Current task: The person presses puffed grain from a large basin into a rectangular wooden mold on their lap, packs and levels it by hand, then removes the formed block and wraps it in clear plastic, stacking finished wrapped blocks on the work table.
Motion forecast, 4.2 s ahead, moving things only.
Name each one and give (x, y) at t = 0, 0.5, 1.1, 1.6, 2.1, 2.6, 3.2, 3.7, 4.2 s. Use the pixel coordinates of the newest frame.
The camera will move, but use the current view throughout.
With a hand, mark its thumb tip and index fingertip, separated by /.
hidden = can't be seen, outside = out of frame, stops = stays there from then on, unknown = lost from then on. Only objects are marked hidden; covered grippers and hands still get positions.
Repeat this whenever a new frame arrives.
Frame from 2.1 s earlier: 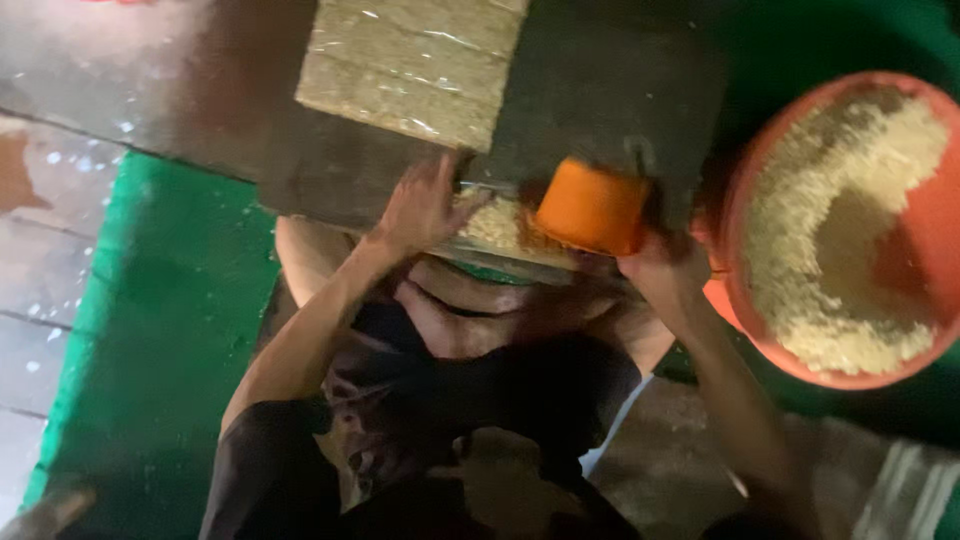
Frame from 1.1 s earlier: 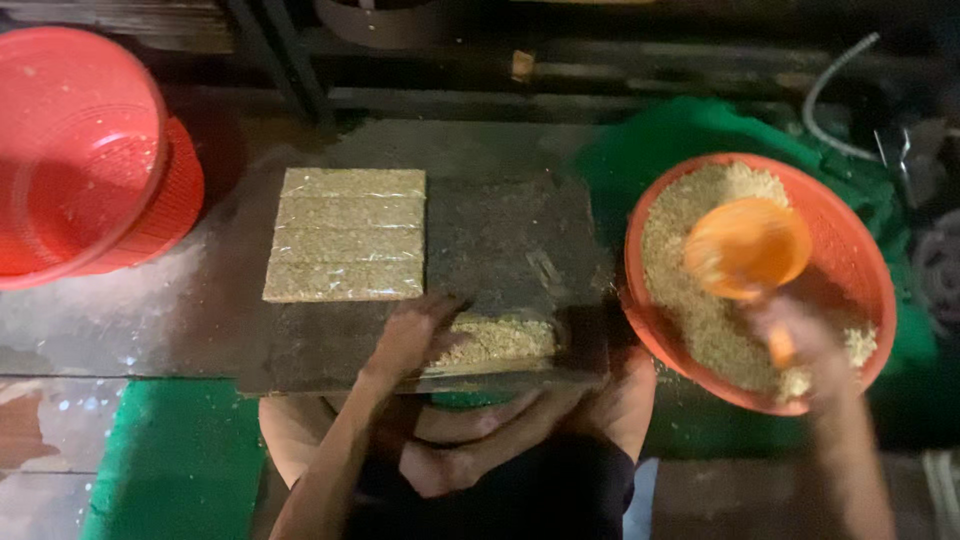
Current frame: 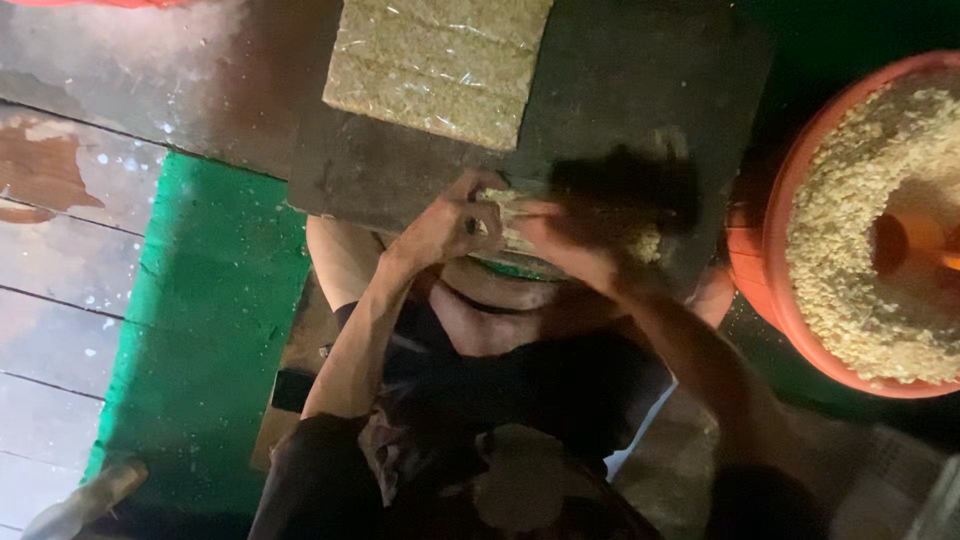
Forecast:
left hand: (495, 243)/(495, 232) (497, 234)/(494, 226) (566, 217)/(573, 202) (595, 230)/(605, 210) (569, 213)/(577, 203) (506, 267)/(483, 215) (529, 210)/(529, 177) (490, 170)/(491, 164) (477, 147)/(479, 160)
right hand: (536, 233)/(518, 218) (576, 241)/(563, 235) (626, 253)/(613, 240) (907, 234)/(915, 229) (804, 221)/(823, 206) (548, 261)/(570, 215) (556, 263)/(610, 216) (548, 253)/(600, 209) (446, 258)/(468, 196)

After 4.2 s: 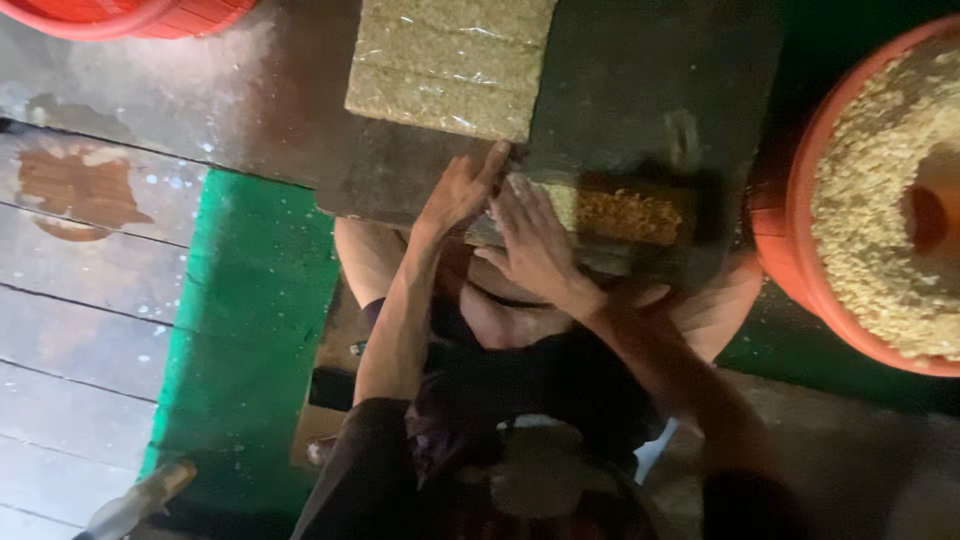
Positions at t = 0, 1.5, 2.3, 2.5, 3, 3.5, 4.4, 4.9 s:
grain block in clear plastic: (585, 210) (613, 222) (599, 211) (599, 211) (599, 201) (591, 208) (608, 196) (590, 201)
left hand: (504, 143)/(506, 157) (618, 215)/(612, 197) (571, 219)/(520, 157) (552, 240)/(545, 177) (608, 286)/(625, 255) (511, 255)/(540, 214) (596, 203)/(601, 153) (519, 208)/(518, 168)
right hand: (477, 254)/(496, 193) (672, 251)/(685, 210) (906, 196)/(933, 182) (918, 193)/(951, 179) (654, 205)/(670, 188) (611, 266)/(597, 222) (626, 206)/(627, 190) (642, 206)/(682, 148)

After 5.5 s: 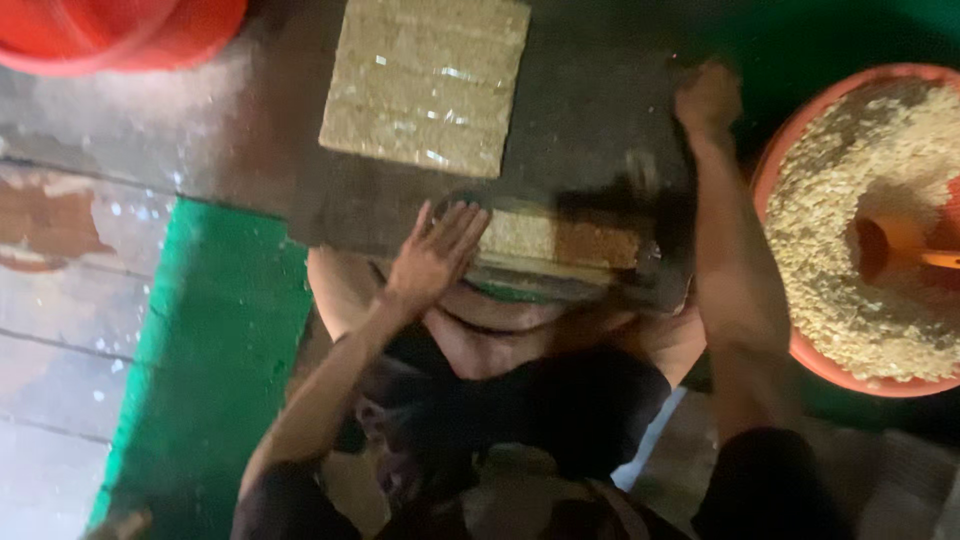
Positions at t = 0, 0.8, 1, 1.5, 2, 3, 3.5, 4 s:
left hand: (473, 248)/(483, 210) (470, 243)/(475, 226) (463, 222)/(436, 205) (503, 261)/(503, 229) (512, 280)/(528, 251) (614, 234)/(600, 242) (578, 289)/(596, 262) (583, 300)/(604, 274)
right hand: (673, 50)/(687, 54) (500, 210)/(505, 206) (486, 208)/(492, 204) (494, 198)/(495, 199) (546, 205)/(546, 202) (583, 312)/(594, 300) (622, 248)/(631, 247) (656, 157)/(660, 153)

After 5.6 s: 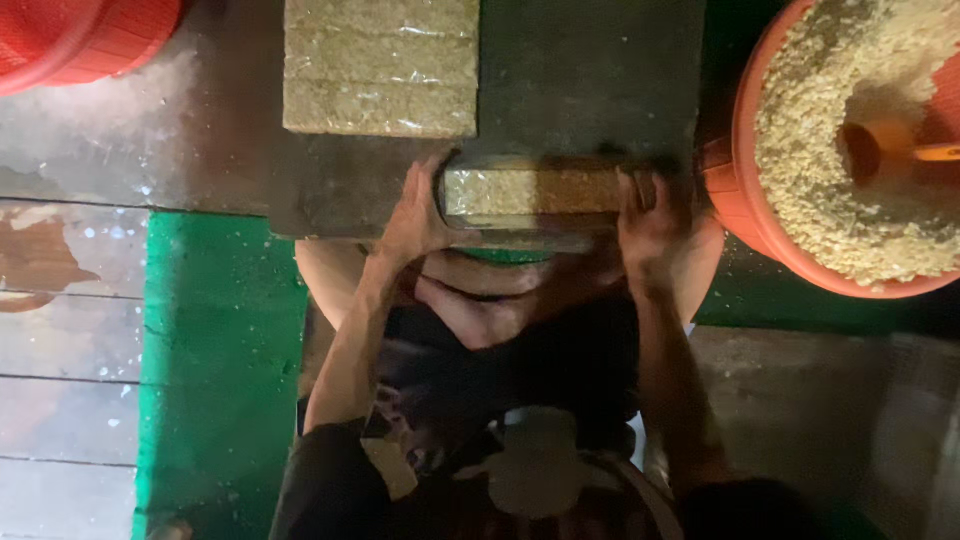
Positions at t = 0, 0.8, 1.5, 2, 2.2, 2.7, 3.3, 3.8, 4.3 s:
rectangular wooden mold: (540, 195) (387, 167) (433, 228) (575, 216) (560, 205) stops
grain block in clear plastic: (537, 192) (383, 165) (359, 158) stops
clear plastic sheet: hidden hidden hidden hidden hidden hidden (465, 284) (519, 280) (524, 284)
left hand: (478, 235)/(443, 149) (327, 205)/(263, 155) (375, 265)/(343, 231) (491, 246)/(478, 225) (474, 265)/(459, 234) (573, 332)/(590, 309) (461, 279)/(466, 274) (509, 265)/(496, 253) (544, 228)/(545, 221)
right hand: (672, 200)/(660, 178) (520, 191)/(521, 162) (562, 243)/(551, 238) (614, 129)/(614, 105) (650, 191)/(666, 172) (647, 394)/(657, 380) (526, 239)/(522, 210) (616, 265)/(583, 233) (578, 270)/(583, 229)

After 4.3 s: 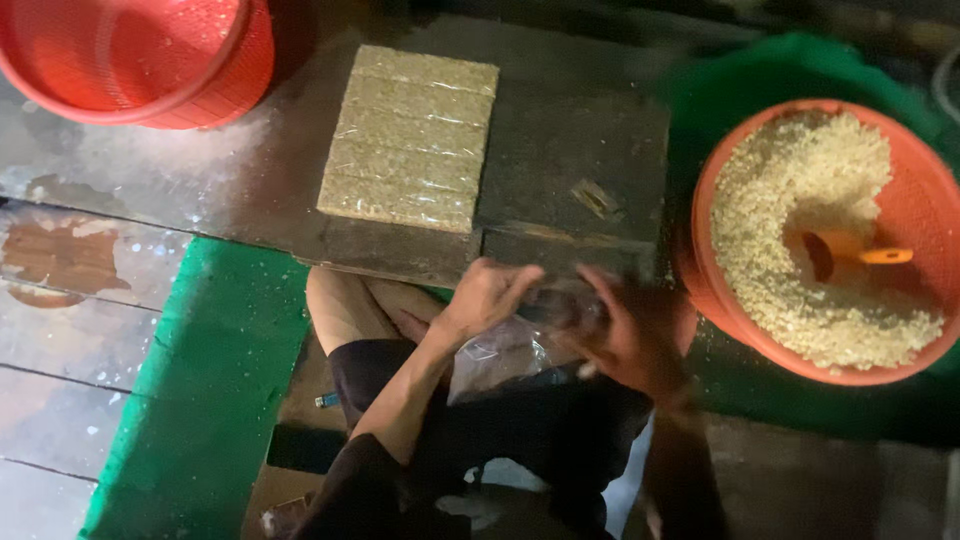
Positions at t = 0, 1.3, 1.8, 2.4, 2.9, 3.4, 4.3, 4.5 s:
orange plastic scoop: (835, 253) (835, 253) (835, 253) (835, 253) (835, 253) (835, 253) (828, 265) (876, 229)
clear plastic sheet: (525, 330) (540, 254) (547, 273) (543, 286) (525, 262) (526, 258) (528, 273) (528, 273)
left hand: (545, 282)/(547, 279) (470, 246)/(477, 239) (528, 288)/(513, 231) (473, 276)/(477, 254) (584, 272)/(582, 263) (468, 254)/(462, 230) (453, 306)/(452, 303) (434, 312)/(434, 309)
right hand: (572, 322)/(578, 291) (613, 292)/(620, 296) (648, 284)/(654, 280) (615, 302)/(625, 284) (622, 291)/(610, 274) (502, 279)/(485, 244) (784, 277)/(782, 265) (773, 277)/(765, 263)

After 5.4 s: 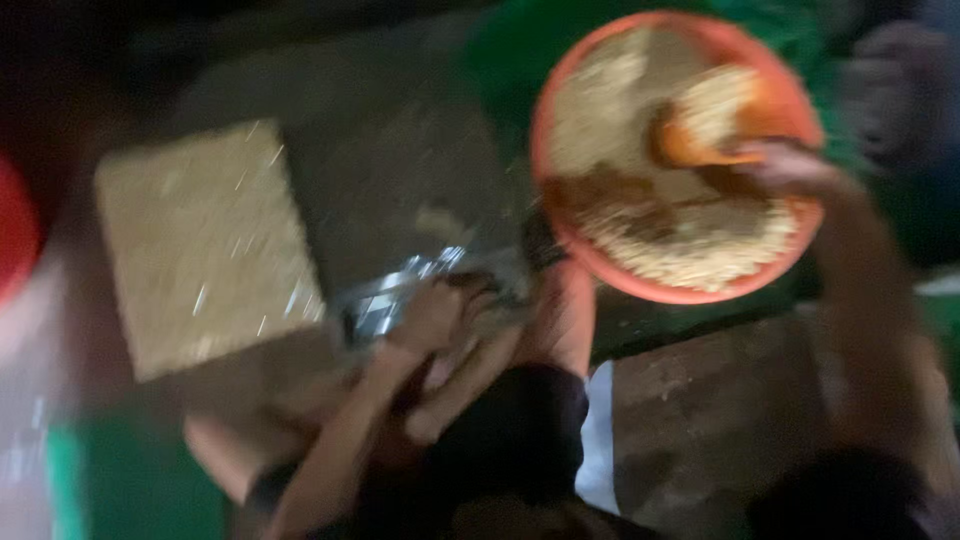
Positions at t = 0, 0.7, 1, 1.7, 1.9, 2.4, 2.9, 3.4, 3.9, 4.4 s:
orange plastic scoop: (711, 117) (457, 222) (409, 242) (495, 243) (496, 251) (549, 208) (687, 156) stops
left hand: (484, 310)/(484, 286) (387, 320)/(368, 301) (365, 324)/(368, 313) (401, 264)/(389, 246) (405, 273)/(397, 255) (478, 317)/(487, 287) (490, 276)/(487, 248) (374, 356)/(349, 276) (382, 332)/(357, 272) (381, 327)/(371, 318)
right hand: (728, 170)/(718, 169) (497, 236)/(516, 228) (450, 254)/(469, 246) (541, 269)/(548, 254) (542, 272)/(547, 249) (576, 242)/(586, 204) (618, 144)/(630, 110) (671, 130)/(660, 114) (490, 277)/(478, 266) (403, 311)/(392, 308)

